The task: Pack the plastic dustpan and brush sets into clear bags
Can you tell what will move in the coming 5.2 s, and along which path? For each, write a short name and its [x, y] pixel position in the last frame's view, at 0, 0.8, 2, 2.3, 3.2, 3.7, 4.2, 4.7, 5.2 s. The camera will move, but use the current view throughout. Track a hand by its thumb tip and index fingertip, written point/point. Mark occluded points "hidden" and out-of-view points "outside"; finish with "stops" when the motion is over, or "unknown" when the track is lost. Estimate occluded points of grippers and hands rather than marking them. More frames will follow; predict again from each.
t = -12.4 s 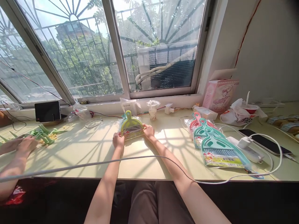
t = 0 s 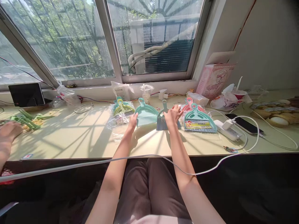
teal dustpan: [146, 115] [145, 122] [140, 117] [131, 113] [149, 120] [148, 120] [142, 112] [138, 111] [141, 113]
teal hand brush: [165, 118] [163, 123] [162, 124] [156, 124] [148, 118] [148, 119] [142, 112] [138, 111] [139, 111]
yellow printed label card: hidden hidden hidden hidden hidden hidden [161, 116] [160, 116] [146, 115]
left hand: [139, 113]/[139, 117] [134, 115]/[135, 117] [129, 113]/[131, 112] [122, 112]/[120, 108] [143, 114]/[144, 114] [143, 115]/[143, 114] [138, 113]/[134, 108] [135, 113]/[130, 109] [136, 112]/[134, 109]
right hand: [165, 112]/[166, 113] [162, 118]/[165, 119] [166, 117]/[165, 117] [157, 116]/[157, 115] [152, 113]/[152, 112] [151, 114]/[151, 114] [162, 118]/[162, 118] [168, 114]/[165, 114] [153, 109]/[153, 111]

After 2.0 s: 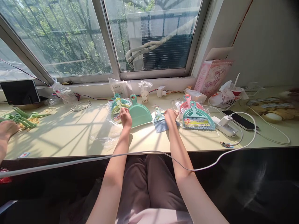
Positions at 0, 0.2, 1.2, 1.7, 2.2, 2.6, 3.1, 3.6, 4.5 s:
teal dustpan: [139, 114] [129, 111] [147, 117] [146, 118] [140, 109] [136, 108] [139, 110] [141, 111] [141, 110]
teal hand brush: [160, 121] [155, 121] [147, 115] [146, 116] [140, 109] [136, 108] [137, 108] [139, 109] [140, 108]
yellow printed label card: hidden hidden hidden hidden [159, 113] [158, 113] [145, 112] stops
left hand: [127, 111]/[129, 110] [120, 109]/[118, 106] [142, 111]/[142, 111] [141, 112]/[142, 111] [137, 110]/[132, 106] [133, 111]/[128, 107] [134, 109]/[132, 107] [139, 112]/[136, 107] [141, 113]/[133, 105]
right hand: [164, 114]/[164, 114] [156, 113]/[155, 112] [150, 110]/[150, 109] [150, 111]/[150, 111] [160, 115]/[160, 115] [166, 111]/[164, 111] [151, 106]/[152, 108] [152, 108]/[153, 108] [146, 111]/[148, 111]

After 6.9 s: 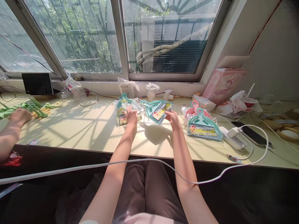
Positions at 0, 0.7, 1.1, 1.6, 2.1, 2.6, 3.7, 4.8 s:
teal dustpan: [157, 110] [153, 112] [151, 112] [152, 107] [153, 105] [151, 105] [150, 106] [156, 105]
teal hand brush: [156, 109] [152, 111] [150, 110] [151, 105] [152, 103] [150, 103] [149, 104] [155, 103]
yellow printed label card: [162, 111] [156, 113] [153, 113] [154, 111] [156, 110] [155, 111] [154, 111] [159, 110]
clear plastic bag: [135, 108] [136, 103] [146, 99] [151, 103] [153, 104] [151, 105] [150, 106] [156, 105]
left hand: [139, 109]/[139, 111] [137, 109]/[139, 106] [144, 109]/[146, 108] [145, 105]/[147, 105] [146, 107]/[149, 106] [149, 110]/[152, 110] [151, 115]/[147, 105] [158, 116]/[151, 111]
right hand: [163, 112]/[164, 111] [159, 113]/[160, 112] [155, 113]/[157, 112] [156, 111]/[158, 111] [157, 112]/[159, 111] [155, 111]/[158, 111] [155, 110]/[156, 111] [159, 111]/[162, 109]

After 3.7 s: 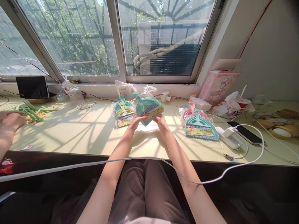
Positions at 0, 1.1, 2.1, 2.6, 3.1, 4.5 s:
teal dustpan: [148, 108] [154, 107] [144, 112] [149, 114] [150, 115] [149, 111]
teal hand brush: [147, 106] [153, 105] [143, 111] [148, 112] [149, 113] [149, 109]
yellow printed label card: [152, 113] [157, 112] [146, 115] [151, 117] [151, 119] [149, 117]
clear plastic bag: [148, 108] [154, 107] [144, 113] [149, 115] [150, 116] [149, 112]
left hand: [149, 117]/[146, 107] [156, 118]/[150, 113] [142, 120]/[139, 117] [146, 123]/[144, 120] unknown
right hand: [153, 112]/[154, 113] [157, 113]/[159, 111] [157, 115]/[160, 109] [160, 111]/[161, 113] [159, 114]/[160, 111] [156, 118]/[158, 114]

